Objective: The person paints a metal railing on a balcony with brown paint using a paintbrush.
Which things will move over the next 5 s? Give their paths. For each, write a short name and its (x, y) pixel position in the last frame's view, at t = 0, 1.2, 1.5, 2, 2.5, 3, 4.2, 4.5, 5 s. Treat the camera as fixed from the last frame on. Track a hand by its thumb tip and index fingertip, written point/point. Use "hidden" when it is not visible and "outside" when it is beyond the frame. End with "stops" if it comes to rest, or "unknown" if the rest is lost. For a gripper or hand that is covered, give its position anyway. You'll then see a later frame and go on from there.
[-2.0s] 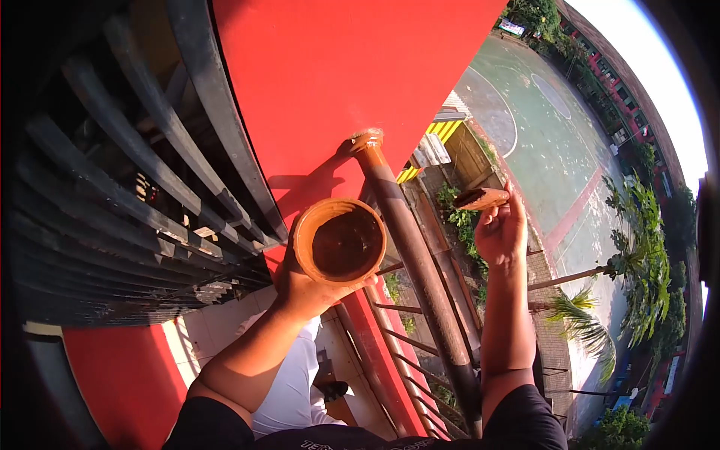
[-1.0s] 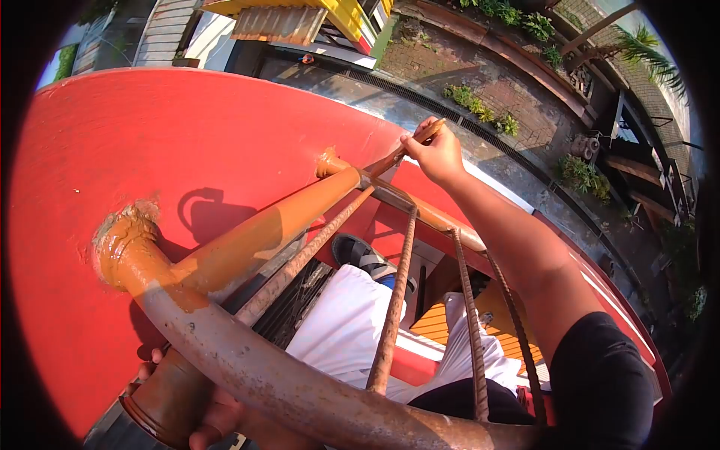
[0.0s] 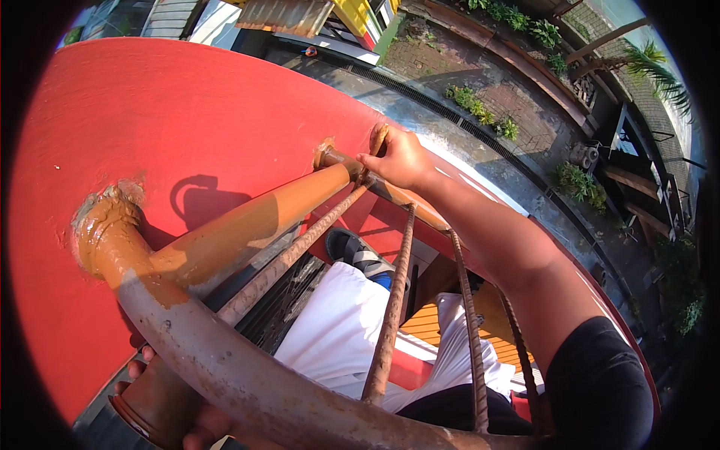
plastic cup of brown paint: (158, 405) (160, 401) (160, 402) (162, 395) (163, 394) (161, 394) (179, 404) (198, 417) (205, 438)
flat paintbrush: (374, 154) (389, 133) (379, 159) (385, 157) (389, 151) (387, 152) (412, 176) (414, 201) (401, 192)
left hand: (184, 449)/(125, 365) (183, 443)/(123, 374) (186, 444)/(124, 371) (190, 442)/(131, 361) (190, 441)/(133, 360) (187, 444)/(132, 358) outside/(135, 381) outside/(146, 389) outside/(153, 409)
right hand: (363, 157)/(379, 150) (381, 125)/(402, 126) (372, 157)/(389, 151) (378, 147)/(408, 148) (386, 144)/(406, 141) (381, 142)/(394, 141) (411, 176)/(428, 168) (407, 206)/(417, 195) (396, 198)/(409, 186)

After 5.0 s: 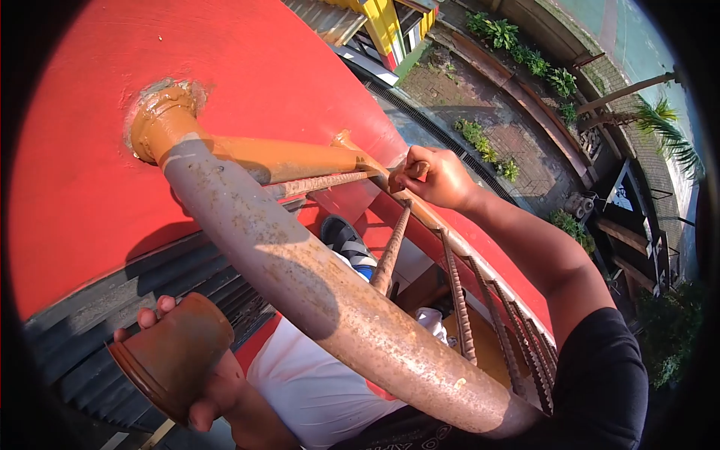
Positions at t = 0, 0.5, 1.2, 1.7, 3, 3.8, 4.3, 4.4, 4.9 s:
plastic cup of brown paint: (172, 354) (173, 341) (182, 360) hidden hidden (193, 326) (191, 321) stops
flat paintbrush: (407, 174) (418, 173) (423, 156) (412, 191) (391, 163) (408, 148) (424, 157) (415, 153) (405, 154)
left hand: (199, 428)/(122, 317) (197, 414)/(124, 307) (215, 419)/(139, 310) unknown
right hand: (402, 179)/(415, 170) (415, 178)/(427, 168) (418, 156)/(430, 148) (411, 180)/(419, 174) (406, 145)/(412, 139) (414, 137)/(428, 129) (427, 147)/(442, 144) (426, 141)/(441, 138) (410, 142)/(422, 137)

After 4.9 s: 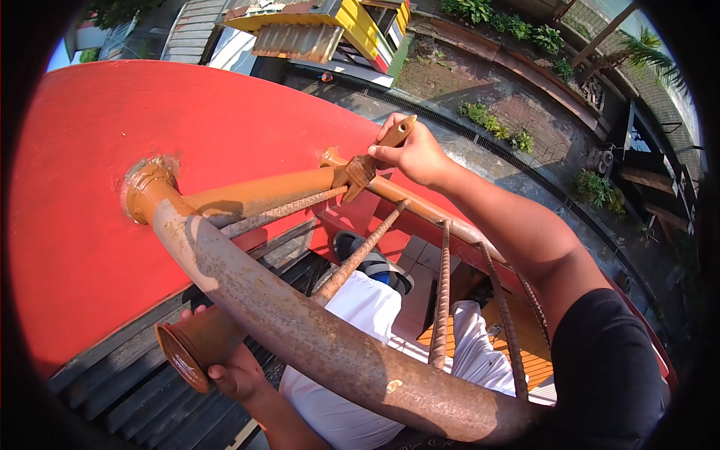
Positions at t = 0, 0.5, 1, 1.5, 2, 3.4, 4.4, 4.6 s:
plastic cup of brown paint: (200, 344) (198, 343) (198, 343) (198, 342) (198, 342) (199, 349) outside outside
flat paintbrush: (372, 160) (380, 162) (390, 153) (386, 160) (401, 173) (408, 134) hidden hidden
right hand: (373, 147)/(385, 138) (383, 145)/(397, 137) (389, 147)/(402, 139) (384, 158)/(393, 150) (401, 169)/(411, 166) (411, 128)/(420, 120) unknown

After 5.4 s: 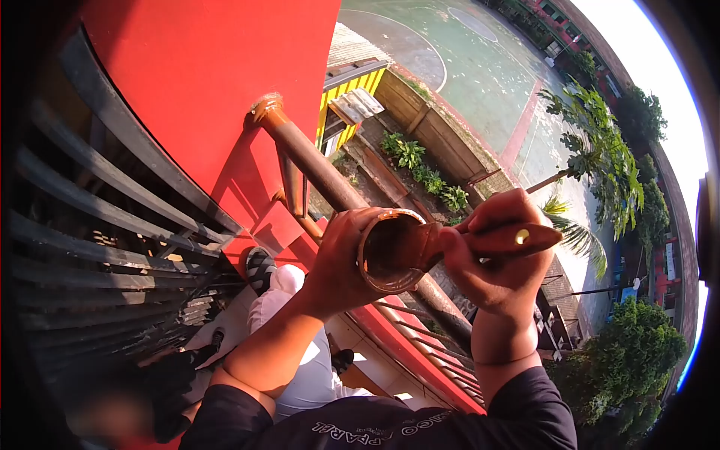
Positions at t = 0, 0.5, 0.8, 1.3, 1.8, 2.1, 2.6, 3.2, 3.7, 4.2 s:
plastic cup of brown paint: (393, 250) (395, 247) (395, 247) (389, 250) (363, 237) (352, 237) (349, 231) (303, 224) (266, 171) (282, 156)
flat paintbrush: (467, 243) (466, 242) (462, 229) (464, 233) (475, 215) (473, 212) (469, 189) (423, 136) (351, 147) (342, 166)
left hand: (408, 271)/(391, 216) (410, 269)/(393, 210) (412, 269)/(396, 210) (407, 276)/(389, 214) (389, 265)/(358, 204) (380, 265)/(340, 203) (383, 269)/(341, 202) (338, 265)/(304, 192) (281, 233)/(254, 138) (293, 191)/(275, 119)
right hand: (440, 234)/(465, 252) (442, 230)/(464, 247) (449, 221)/(480, 219) (463, 227)/(476, 237) (498, 191)/(518, 178) (503, 185)/(521, 170) (496, 157)/(498, 154) (448, 113)/(444, 118) (370, 131)/(368, 133) (359, 157)/(361, 157)

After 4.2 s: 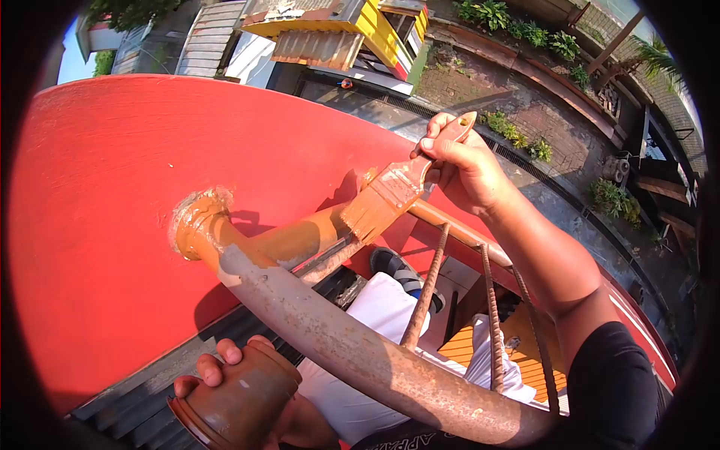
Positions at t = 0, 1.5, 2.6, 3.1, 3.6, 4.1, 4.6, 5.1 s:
plastic cup of brown paint: (236, 399) (242, 389) (241, 386) (243, 384) (243, 383) (242, 381) (242, 379) (238, 374)
flat paintbrush: (405, 180) (414, 197) (431, 180) (399, 202) (410, 198) (414, 211) (406, 204) (405, 200)
left hand: outside/(173, 392) outside/(179, 382) (289, 445)/(186, 367) outside/(186, 363) outside/(187, 361) outside/(185, 356) (282, 449)/(182, 360) (276, 443)/(184, 355)
right hand: (428, 141)/(434, 134) (427, 175)/(442, 163) (431, 167)/(444, 164) (427, 169)/(444, 148) (430, 187)/(449, 160) (432, 211)/(453, 194) (430, 187)/(449, 161) (423, 194)/(449, 160)

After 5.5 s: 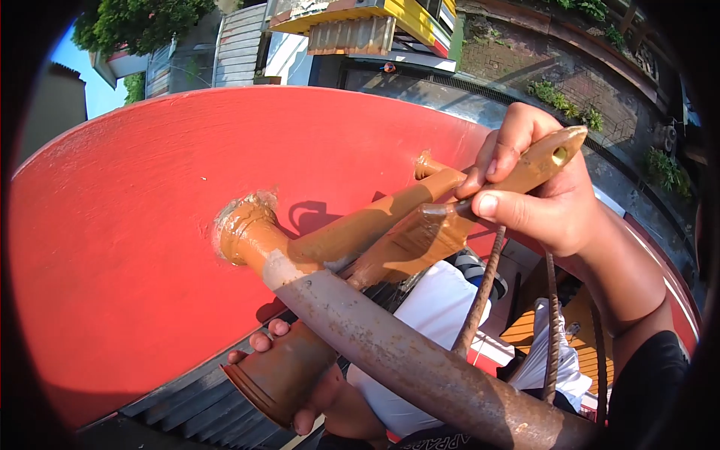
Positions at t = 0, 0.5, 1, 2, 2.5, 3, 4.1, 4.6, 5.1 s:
plastic cup of brown paint: (280, 371) (276, 369) (280, 364) (281, 363) (279, 365) (279, 363) (277, 361) (278, 362) (309, 417)
flat paintbrush: (461, 210) (453, 160) (445, 186) (433, 170) (455, 167) (461, 169) (465, 151) (485, 103) hidden
left hand: (308, 436)/(227, 351) (301, 431)/(226, 348) (307, 424)/(229, 342) (300, 435)/(235, 337) (303, 426)/(230, 341) (303, 420)/(228, 340) (293, 426)/(235, 334) (298, 416)/(242, 332) outside/(294, 376)
right hand: (483, 207)/(512, 169) (470, 144)/(494, 114) (461, 189)/(480, 170) (443, 166)/(454, 144) (470, 152)/(479, 138) (471, 164)/(479, 149) (467, 160)/(473, 148) (483, 101)/(491, 87) unknown

